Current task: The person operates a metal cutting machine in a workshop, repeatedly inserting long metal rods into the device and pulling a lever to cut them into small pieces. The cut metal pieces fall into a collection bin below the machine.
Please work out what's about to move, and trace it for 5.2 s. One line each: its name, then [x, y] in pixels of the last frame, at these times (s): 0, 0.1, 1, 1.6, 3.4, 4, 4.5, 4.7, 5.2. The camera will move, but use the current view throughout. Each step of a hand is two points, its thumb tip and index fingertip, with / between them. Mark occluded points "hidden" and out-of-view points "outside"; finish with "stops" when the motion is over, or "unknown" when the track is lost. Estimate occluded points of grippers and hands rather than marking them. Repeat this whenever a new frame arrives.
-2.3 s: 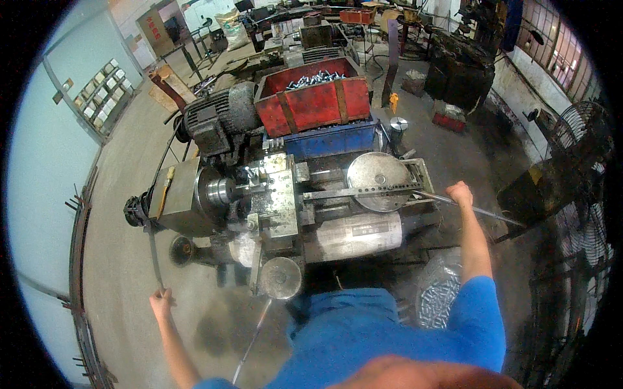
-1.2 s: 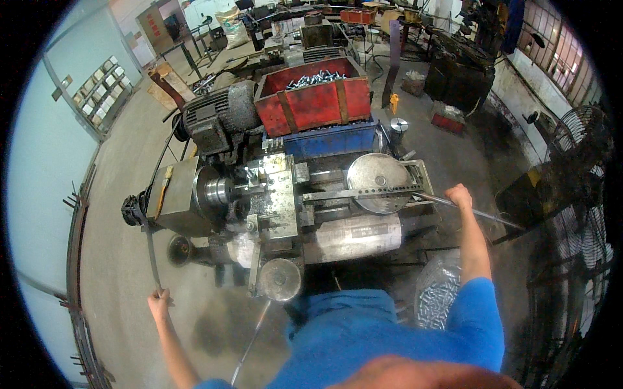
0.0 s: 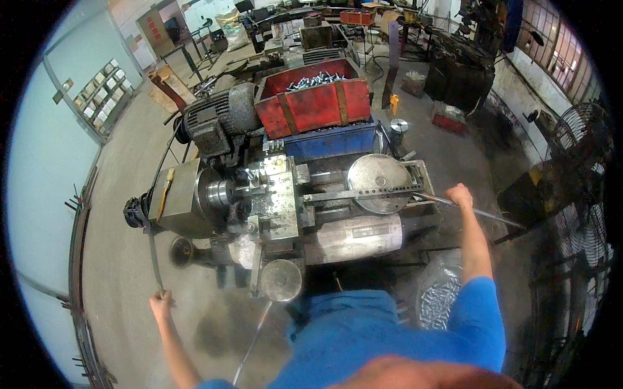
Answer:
long curved steel lever: [157, 273] [156, 274] [157, 274] [156, 274] [157, 274] [157, 274] [151, 276] [146, 279] [145, 279]
right hand: [449, 194]/[457, 190] [449, 193]/[456, 190] [450, 195]/[457, 190] [449, 195]/[457, 189] [449, 195]/[457, 190] [449, 194]/[457, 189] [447, 193]/[448, 189] [459, 219]/[453, 212] [431, 293]/[435, 291]

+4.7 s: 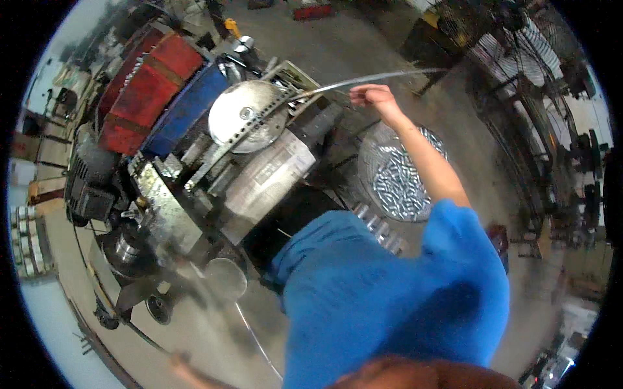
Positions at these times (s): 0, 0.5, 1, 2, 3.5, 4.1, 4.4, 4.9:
long curved steel lever: [159, 347] [158, 349] [163, 351] [172, 354] [193, 374] [170, 372] [175, 370] [175, 370]
small shiny metal workpiece: hidden hidden hidden [245, 138] [134, 224] [131, 236] stops
left hand: [172, 350]/[176, 353] [167, 346]/[171, 350] [161, 321]/[160, 325] [191, 353]/[191, 357] [211, 371]/[209, 371] [180, 371]/[175, 372] [209, 290]/[201, 292] [203, 289]/[199, 293]
right hand: [366, 95]/[355, 92] [385, 179]/[387, 175] [371, 174]/[375, 170] [294, 141]/[261, 142] [136, 222]/[138, 210] [155, 216]/[140, 215] [244, 135]/[216, 124] [367, 86]/[361, 71]

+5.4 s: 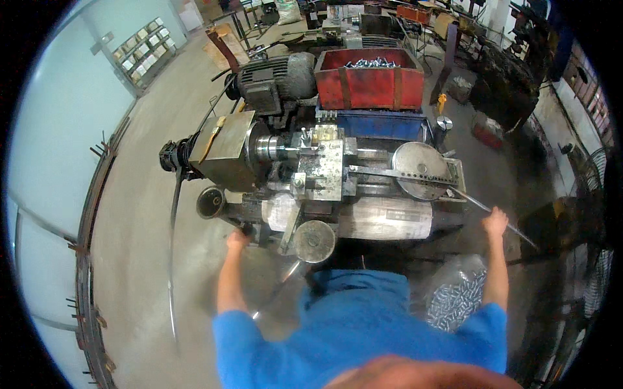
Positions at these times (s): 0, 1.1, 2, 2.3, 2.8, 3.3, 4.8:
long straight steel feed lever: [495, 215] [497, 214] [494, 216] [493, 215] [486, 243] [449, 267] [498, 209]
left hand: [250, 237]/[241, 234] [247, 236]/[242, 229] [242, 237]/[242, 230] [240, 238]/[242, 228] [260, 286]/[257, 273] [272, 297]/[275, 290] [252, 235]/[244, 240]
right hand: [489, 219]/[495, 210] [488, 221]/[495, 211] [490, 221]/[496, 213] [489, 220]/[495, 211] [492, 256]/[496, 252] [447, 298]/[452, 293] [437, 261]/[437, 253]

